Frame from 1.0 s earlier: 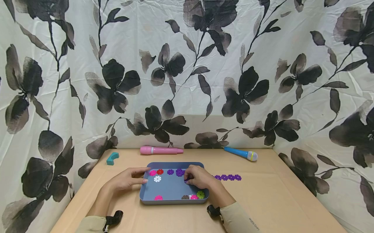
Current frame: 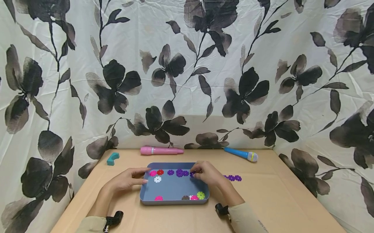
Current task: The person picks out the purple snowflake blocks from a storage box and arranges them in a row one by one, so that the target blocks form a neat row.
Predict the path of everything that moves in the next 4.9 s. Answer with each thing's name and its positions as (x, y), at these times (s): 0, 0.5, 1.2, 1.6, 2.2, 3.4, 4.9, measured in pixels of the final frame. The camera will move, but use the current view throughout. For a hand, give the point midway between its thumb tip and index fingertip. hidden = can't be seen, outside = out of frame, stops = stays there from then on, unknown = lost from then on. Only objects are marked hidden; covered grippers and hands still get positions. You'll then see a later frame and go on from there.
purple snowflake block: (193, 175) (204, 168) (222, 163) (233, 164) (242, 169) (245, 176) hidden
right hand: (191, 175) (203, 169) (222, 164) (232, 165) (243, 169) (245, 177) (216, 160)

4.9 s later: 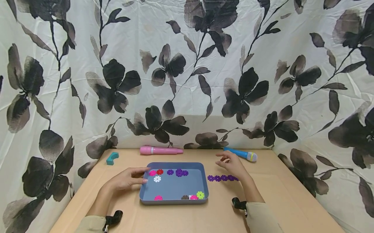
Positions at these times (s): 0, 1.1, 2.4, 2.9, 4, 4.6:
purple snowflake block: (185, 173) (185, 173) (185, 176) (185, 180) (185, 183) (186, 184)
right hand: (215, 160) (186, 169) (183, 180) (184, 183) stops

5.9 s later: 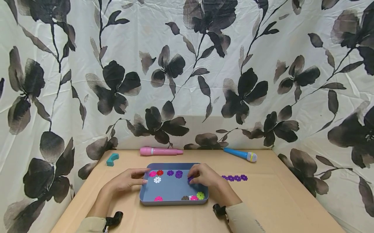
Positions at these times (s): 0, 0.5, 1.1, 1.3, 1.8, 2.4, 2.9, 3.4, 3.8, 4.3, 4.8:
purple snowflake block: (191, 179) (208, 167) (232, 161) (238, 160) (245, 164) (251, 172) (252, 176) stops
right hand: (188, 181) (207, 168) (231, 163) (238, 162) (245, 165) (251, 173) (252, 178) (252, 177) (245, 163) (226, 159) (209, 163)

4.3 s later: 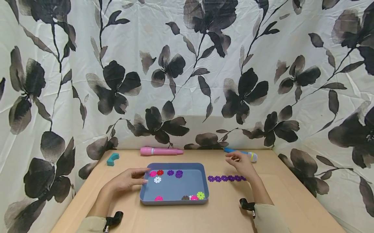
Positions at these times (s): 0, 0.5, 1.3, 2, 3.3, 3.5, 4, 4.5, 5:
purple snowflake block: (179, 175) (179, 175) (179, 175) (179, 175) (182, 180) (183, 179) (184, 176) (196, 166) (211, 164)
right hand: (226, 159) (209, 162) (188, 169) (178, 174) (179, 182) (179, 182) (181, 177) (193, 168) (210, 165)

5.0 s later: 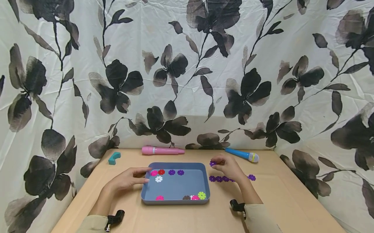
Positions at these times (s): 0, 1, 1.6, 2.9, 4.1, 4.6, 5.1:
purple snowflake block: (213, 164) (240, 164) (256, 170) (259, 177) stops
right hand: (211, 165) (239, 165) (255, 172) (259, 175) (216, 163) (196, 166) (180, 170)

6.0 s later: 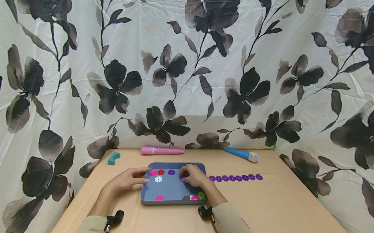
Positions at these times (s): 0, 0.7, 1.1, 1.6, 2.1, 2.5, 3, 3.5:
purple snowflake block: (183, 179) (188, 172) (197, 165) (217, 163) (229, 165) (236, 163) (252, 165) (257, 168)
right hand: (179, 180) (184, 171) (192, 165) (214, 164) (227, 166) (235, 163) (251, 165) (255, 168)

